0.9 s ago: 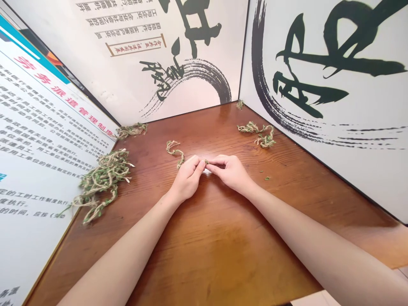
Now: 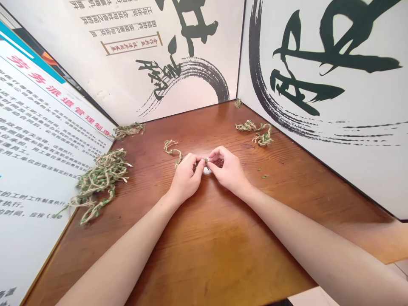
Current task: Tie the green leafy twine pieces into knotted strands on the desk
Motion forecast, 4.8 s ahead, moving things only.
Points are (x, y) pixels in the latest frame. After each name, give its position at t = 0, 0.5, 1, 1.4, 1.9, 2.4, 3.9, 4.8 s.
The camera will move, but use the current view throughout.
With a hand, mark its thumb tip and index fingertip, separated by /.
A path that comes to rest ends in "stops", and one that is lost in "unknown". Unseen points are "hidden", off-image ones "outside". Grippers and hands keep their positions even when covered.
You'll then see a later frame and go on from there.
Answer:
left hand: (203, 161)/(204, 166) (205, 161)/(204, 168) (209, 162)/(205, 170) (206, 166)/(206, 168) (202, 167)/(202, 170) (200, 166)/(200, 169) (207, 167)/(201, 175) (204, 166)/(204, 176)
right hand: (207, 164)/(210, 160) (208, 166)/(206, 166) (208, 167)/(208, 168) (209, 165)/(210, 166) (212, 164)/(212, 157) (212, 166)/(211, 155) (206, 157)/(209, 162) (215, 151)/(218, 156)

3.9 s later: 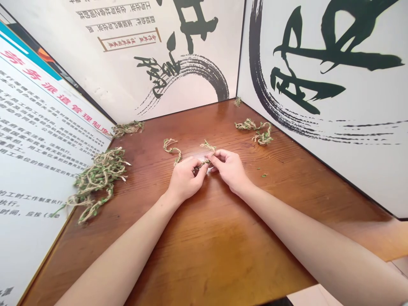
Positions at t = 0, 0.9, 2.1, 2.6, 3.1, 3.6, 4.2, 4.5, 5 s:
left hand: (206, 166)/(200, 173) (204, 165)/(203, 174) (205, 165)/(210, 153) (204, 164)/(204, 173) (196, 159)/(197, 165) (194, 154)/(197, 157) (203, 167)/(205, 167) (205, 166)/(205, 172) (202, 161)/(199, 170)
right hand: (206, 156)/(208, 161) (214, 149)/(217, 154) (202, 161)/(207, 161) (213, 164)/(206, 150) (205, 161)/(203, 161) (205, 163)/(202, 165) (207, 164)/(205, 164) (209, 160)/(206, 161) (202, 167)/(197, 165)

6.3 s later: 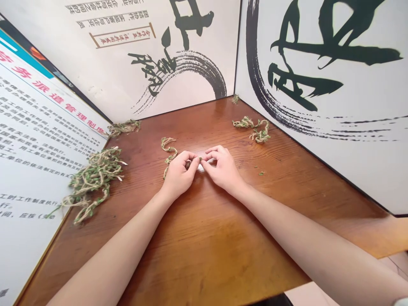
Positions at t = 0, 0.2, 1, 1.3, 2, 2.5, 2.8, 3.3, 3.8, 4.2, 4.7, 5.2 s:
left hand: (198, 159)/(197, 163) (199, 160)/(197, 165) (200, 162)/(194, 167) (202, 162)/(200, 165) (198, 164)/(201, 161) (197, 162)/(199, 160) (197, 161)/(201, 160) (195, 163)/(200, 162) (193, 163)/(199, 161) stops
right hand: (201, 162)/(202, 164) (202, 163)/(203, 165) (198, 167)/(201, 165) (199, 166)/(204, 168) (206, 164)/(204, 164) (208, 165)/(199, 161) (201, 166)/(197, 156) (205, 162)/(201, 164) (209, 159)/(207, 163) (212, 156)/(210, 160) (215, 157)/(211, 161) (215, 153)/(212, 155)

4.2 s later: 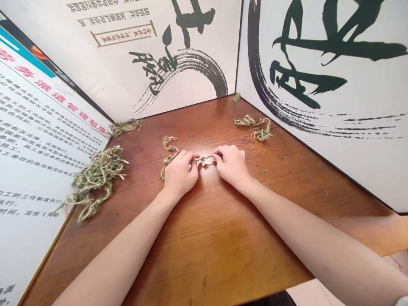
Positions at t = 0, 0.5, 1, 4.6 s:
left hand: (194, 161)/(198, 159) (192, 162)/(197, 160) (192, 159)/(196, 159) (375, 231)/outside

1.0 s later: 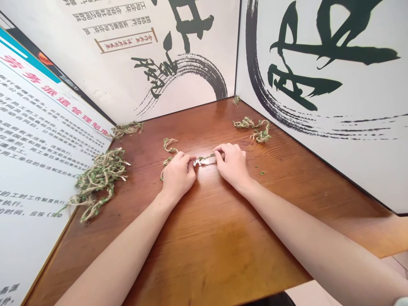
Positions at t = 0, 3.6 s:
left hand: (193, 161)/(196, 160) (364, 230)/outside

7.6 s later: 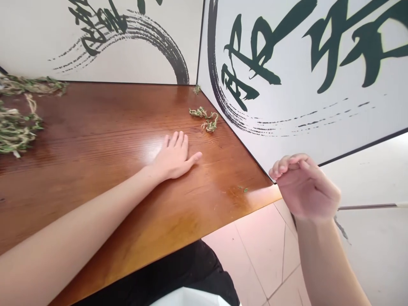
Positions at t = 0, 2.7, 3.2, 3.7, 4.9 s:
green leafy twine strand: (205, 118) (205, 118) (205, 118) hidden (148, 134)
right hand: (303, 164)/(291, 165) outside (195, 37)/(169, 52) unknown

